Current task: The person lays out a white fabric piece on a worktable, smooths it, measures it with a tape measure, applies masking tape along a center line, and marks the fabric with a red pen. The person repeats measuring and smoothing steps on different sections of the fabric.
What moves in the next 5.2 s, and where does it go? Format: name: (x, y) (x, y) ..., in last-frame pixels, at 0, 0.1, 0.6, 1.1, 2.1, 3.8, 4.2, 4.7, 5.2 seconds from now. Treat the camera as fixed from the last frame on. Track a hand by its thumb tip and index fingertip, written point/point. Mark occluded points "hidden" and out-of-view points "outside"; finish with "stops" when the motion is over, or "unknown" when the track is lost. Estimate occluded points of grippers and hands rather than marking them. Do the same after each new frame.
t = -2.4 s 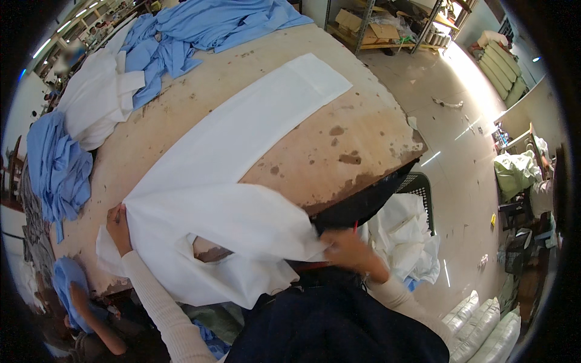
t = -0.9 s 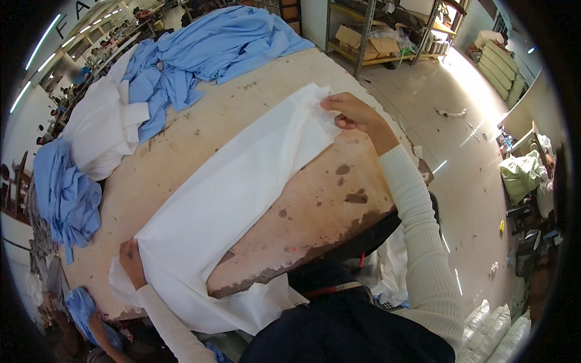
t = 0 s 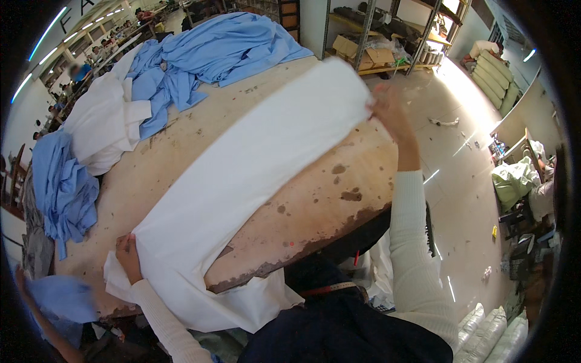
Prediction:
white long-sleeved shirt: (218, 200) (221, 203) (218, 201) (214, 208) (214, 210) (215, 247) (212, 241) stops
red pen: (128, 242) (129, 241) (128, 242) (126, 250) (130, 251) hidden (144, 226) stops
left hand: (132, 236)/(130, 235) (132, 235)/(131, 234) (132, 236)/(132, 235) (130, 245)/(128, 243) (133, 246)/(132, 243) (193, 301)/(194, 295) (150, 219)/(150, 215) (149, 226)/(146, 219) (147, 222)/(147, 221)
right hand: (367, 102)/(373, 89) (362, 128)/(365, 117) (343, 85)/(346, 91) (340, 116)/(342, 111) (314, 99)/(308, 95) (380, 120)/(380, 105) (380, 118)/(380, 101) (383, 118)/(385, 103) (366, 159)/(362, 140)

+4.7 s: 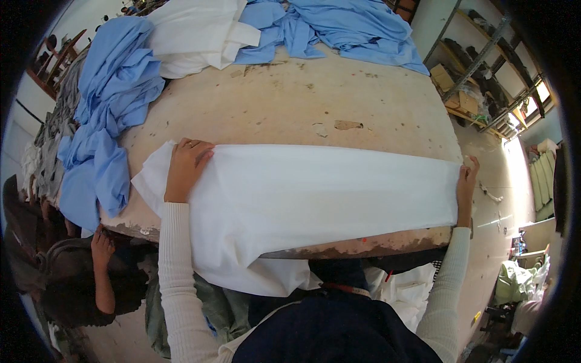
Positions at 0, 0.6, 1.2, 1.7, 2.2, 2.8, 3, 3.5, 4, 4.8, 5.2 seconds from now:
white long-sleeved shirt: (272, 200) (277, 200) (285, 180) stops
multicolored tape measure: (345, 289) (345, 289) (345, 289) (345, 289) (346, 286) (358, 296) (408, 282) (385, 207) (333, 170) (328, 150) (424, 146)
red pen: (204, 156) (204, 152) (219, 130) (218, 130) (221, 129) (232, 125) (219, 130) (227, 133) (223, 132) (226, 129) (216, 132)
left hand: (208, 152)/(208, 144) (208, 148)/(207, 147) (227, 129)/(226, 124) (226, 130)/(225, 125) (228, 129)/(226, 124) (230, 129)/(228, 124) (226, 130)/(225, 125) (231, 131)/(231, 125) (231, 128)/(230, 126) (232, 131)/(229, 130) (226, 131)/(222, 131)
right hand: (463, 166)/(470, 155) (438, 193)/(442, 175) (445, 190)/(444, 175) (430, 224)/(429, 213) (356, 286)/(356, 282) (389, 298)/(389, 292) (475, 256)/(481, 247) (372, 174)/(364, 167) (272, 99)/(272, 109) (312, 117)/(307, 100) (531, 180)/(543, 162)

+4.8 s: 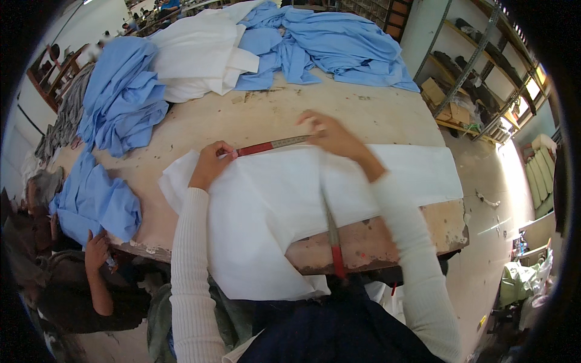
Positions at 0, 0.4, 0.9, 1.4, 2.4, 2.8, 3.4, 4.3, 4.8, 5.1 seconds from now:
white long-sleeved shirt: (277, 200) (277, 200) (277, 200) (277, 200) (277, 200) (277, 200) (281, 204) (262, 212) (229, 211) (259, 193)
multicolored tape measure: (322, 172) (415, 162) (401, 147) (401, 137) (359, 362) (280, 307) stops
red pen: (225, 155) (215, 158) (211, 160) hidden hidden (183, 215) (219, 155) hidden hidden (223, 157)
left hand: (231, 157)/(228, 156) (225, 157)/(221, 157) (221, 159)/(217, 159) (213, 153)/(209, 153) (186, 343)/(182, 338) (194, 211)/(195, 204) (226, 157)/(224, 150) (234, 185)/(231, 179) (229, 242)/(225, 234) (222, 161)/(219, 156)
right hand: (306, 142)/(301, 127) (519, 179)/(530, 159) (444, 144)/(449, 138) (455, 141)/(455, 136) (470, 310)/(477, 298) (448, 213)/(447, 205) (425, 155)/(428, 147) (344, 139)/(346, 124) (167, 264)/(159, 251) (333, 156)/(338, 125)

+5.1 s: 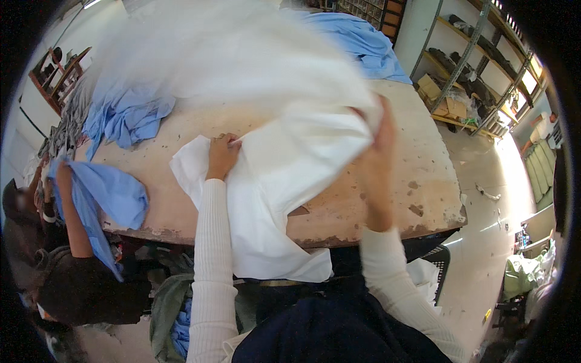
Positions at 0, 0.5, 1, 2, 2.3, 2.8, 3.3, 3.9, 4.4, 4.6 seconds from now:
white long-sleeved shirt: (268, 172) (292, 183) (307, 180) (311, 183) (314, 193) (284, 189) (287, 188) (301, 190) (298, 185) (287, 187)
left hand: (233, 146)/(230, 141) (236, 142)/(234, 138) (266, 129)/(257, 110) (293, 198)/(289, 184) (301, 218)/(295, 228) (275, 208)/(265, 196) (290, 169)/(254, 131) (292, 199)/(283, 166) (238, 159)/(242, 146) (233, 160)/(236, 148)
right hand: (334, 127)/(338, 101) (459, 154)/(451, 169) (422, 130)/(418, 124) (406, 195)/(423, 155) (415, 228)/(410, 227) (433, 158)/(440, 159) (352, 182)/(345, 167) (391, 191)/(392, 175) (447, 144)/(459, 141) (365, 181)/(374, 180)

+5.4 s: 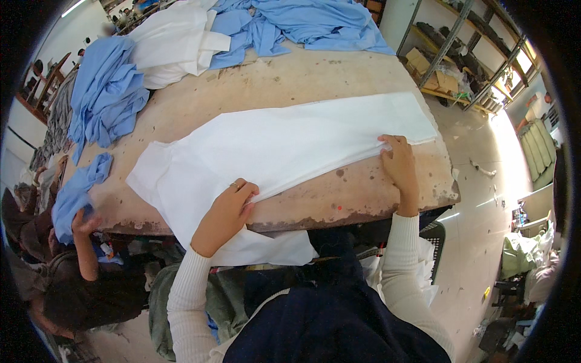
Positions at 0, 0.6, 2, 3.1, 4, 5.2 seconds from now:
white long-sleeved shirt: (254, 163) (250, 168) (254, 149) (282, 145) (281, 146) (286, 156)
left hand: (255, 205)/(256, 194) (256, 213)/(250, 204) (197, 181)/(197, 178) (189, 190)/(190, 187) (187, 193)/(188, 192) (147, 132)/(148, 133)
right hand: (383, 151)/(382, 138) (390, 149)/(390, 139) (404, 187)/(405, 175) (361, 66)/(357, 60) (374, 98)/(375, 97) (414, 141)/(426, 137)

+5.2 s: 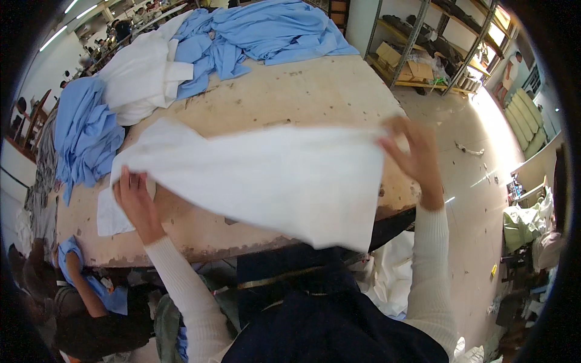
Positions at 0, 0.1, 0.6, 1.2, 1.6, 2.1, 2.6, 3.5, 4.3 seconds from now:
white long-sleeved shirt: (245, 177) (253, 122) (243, 161) (234, 152) (235, 168) (212, 89) (210, 80) (266, 164) (235, 168)
left hand: (124, 168)/(124, 169) (122, 118)/(124, 118) (193, 229)/(197, 241) (155, 142)/(158, 133) (117, 194)/(120, 181) (107, 87)/(111, 73) (90, 203)/(83, 179) (218, 174)/(215, 172) (151, 174)/(149, 159)
right hand: (377, 139)/(390, 132) (377, 66)/(389, 60) (385, 194)/(388, 179) (368, 80)/(365, 73) (403, 159)/(398, 156) (359, 23)/(359, 22) (413, 108)/(406, 100) (330, 102)/(328, 91) (260, 52)/(259, 30)

